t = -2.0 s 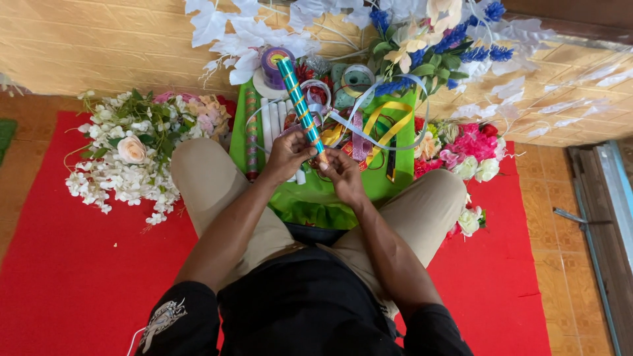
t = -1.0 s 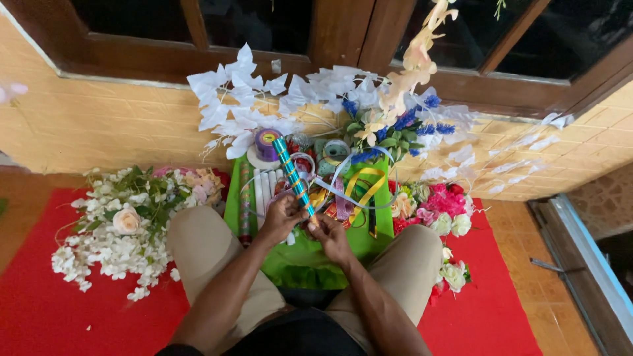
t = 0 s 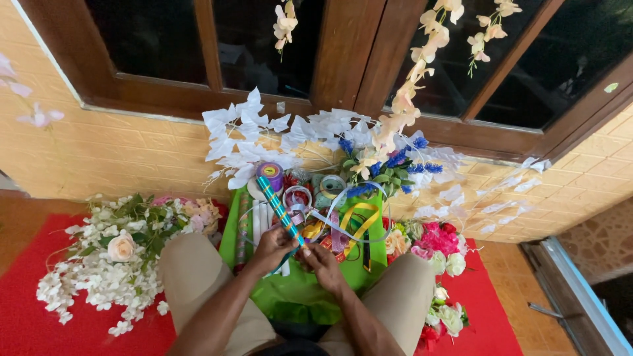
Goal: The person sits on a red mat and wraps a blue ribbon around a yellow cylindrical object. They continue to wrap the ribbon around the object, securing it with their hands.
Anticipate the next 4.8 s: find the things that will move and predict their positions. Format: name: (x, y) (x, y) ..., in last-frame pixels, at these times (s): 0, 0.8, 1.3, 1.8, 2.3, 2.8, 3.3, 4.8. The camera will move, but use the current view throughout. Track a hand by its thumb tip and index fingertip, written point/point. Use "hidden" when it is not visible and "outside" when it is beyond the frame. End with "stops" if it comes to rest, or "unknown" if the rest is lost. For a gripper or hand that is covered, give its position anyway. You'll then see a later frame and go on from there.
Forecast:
right hand: (306, 250)/(299, 255) (308, 248)/(301, 247) (305, 247)/(300, 242) (310, 249)/(306, 241) (314, 252)/(305, 248) (306, 253)/(304, 245) (312, 252)/(309, 245) (308, 252)/(303, 249)

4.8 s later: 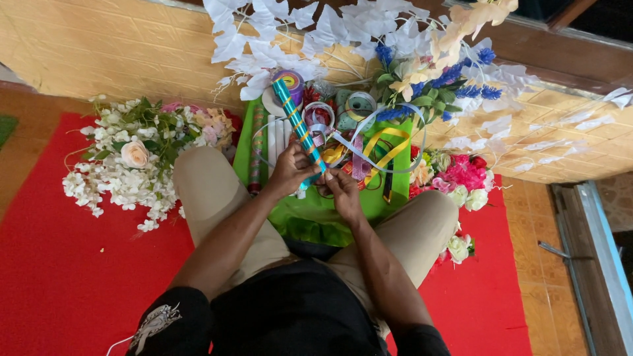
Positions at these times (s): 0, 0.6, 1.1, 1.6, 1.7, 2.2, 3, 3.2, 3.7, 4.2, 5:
teal ribbon-wrapped tube with gold spiral: (300, 127) (302, 129) (291, 131) (292, 131) (294, 131) (299, 132) (304, 126) (302, 128) (295, 128) (288, 132) (284, 134)
left hand: (323, 169)/(310, 152) (323, 170)/(312, 154) (322, 165)/(308, 147) (317, 160)/(307, 147) (313, 158)/(307, 146) (319, 164)/(309, 154) (314, 158)/(308, 153) (316, 158)/(312, 153) (320, 161)/(311, 152) (318, 159)/(306, 149) (317, 156)/(306, 145)
right hand: (327, 174)/(321, 170) (328, 176)/(320, 173) (317, 181)/(325, 163) (320, 179)/(324, 166) (318, 180)/(322, 166) (331, 178)/(329, 180) (324, 176)/(323, 181) (326, 174)/(324, 178) (329, 174)/(324, 183) (319, 178)/(321, 173) (318, 180)/(319, 169)

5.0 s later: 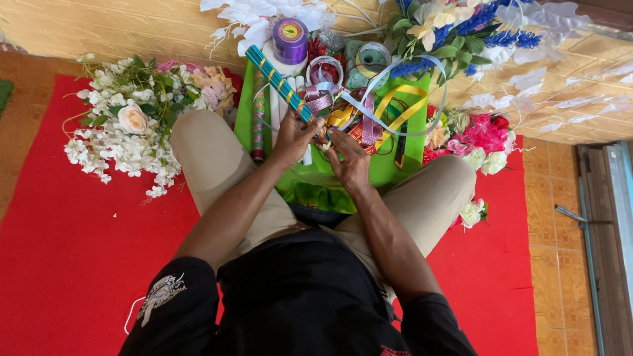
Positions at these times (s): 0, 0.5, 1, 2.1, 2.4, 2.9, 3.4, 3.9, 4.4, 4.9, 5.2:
teal ribbon-wrapped tube with gold spiral: (287, 94) (284, 96) (298, 92) (292, 78) (293, 79) (292, 79) (296, 79) (299, 78) (296, 79) (301, 80) (301, 81)

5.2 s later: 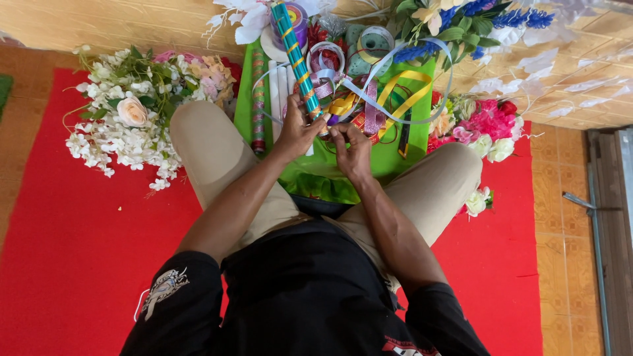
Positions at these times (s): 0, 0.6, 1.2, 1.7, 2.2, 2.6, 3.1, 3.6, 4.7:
teal ribbon-wrapped tube with gold spiral: (300, 67) (298, 69) (288, 66) (282, 77) (281, 91) (291, 118) (334, 155) (330, 139) (320, 126)
left hand: (330, 116)/(311, 99) (330, 117)/(309, 99) (320, 108)/(304, 94) (321, 111)/(309, 98) (328, 118)/(316, 103) (328, 109)/(320, 99) (341, 124)/(340, 114) (308, 103)/(313, 98) (303, 97)/(315, 93)
right hand: (332, 130)/(328, 131) (331, 133)/(325, 133) (327, 135)/(331, 122) (326, 134)/(332, 119) (326, 135)/(339, 115) (333, 133)/(328, 135) (329, 153)/(314, 148) (320, 153)/(318, 145) (314, 154)/(319, 146)

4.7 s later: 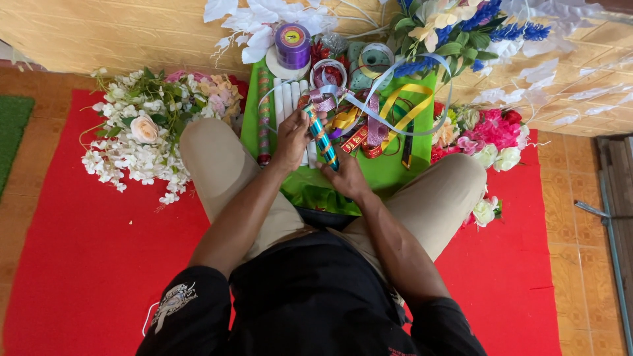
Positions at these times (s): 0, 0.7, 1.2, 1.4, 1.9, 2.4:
teal ribbon-wrapped tube with gold spiral: (322, 138) (323, 137) (325, 135) (333, 140) (339, 144) (341, 145)
left hand: (305, 111)/(317, 107) (306, 111)/(314, 105) (307, 110)/(318, 97) (324, 114)/(335, 104) (331, 120)/(342, 97) (337, 123)/(343, 108)
right hand: (317, 166)/(322, 158) (320, 163)/(329, 158) (323, 158)/(331, 135) (348, 128)/(351, 114) (343, 117)/(340, 108) (350, 113)/(346, 115)

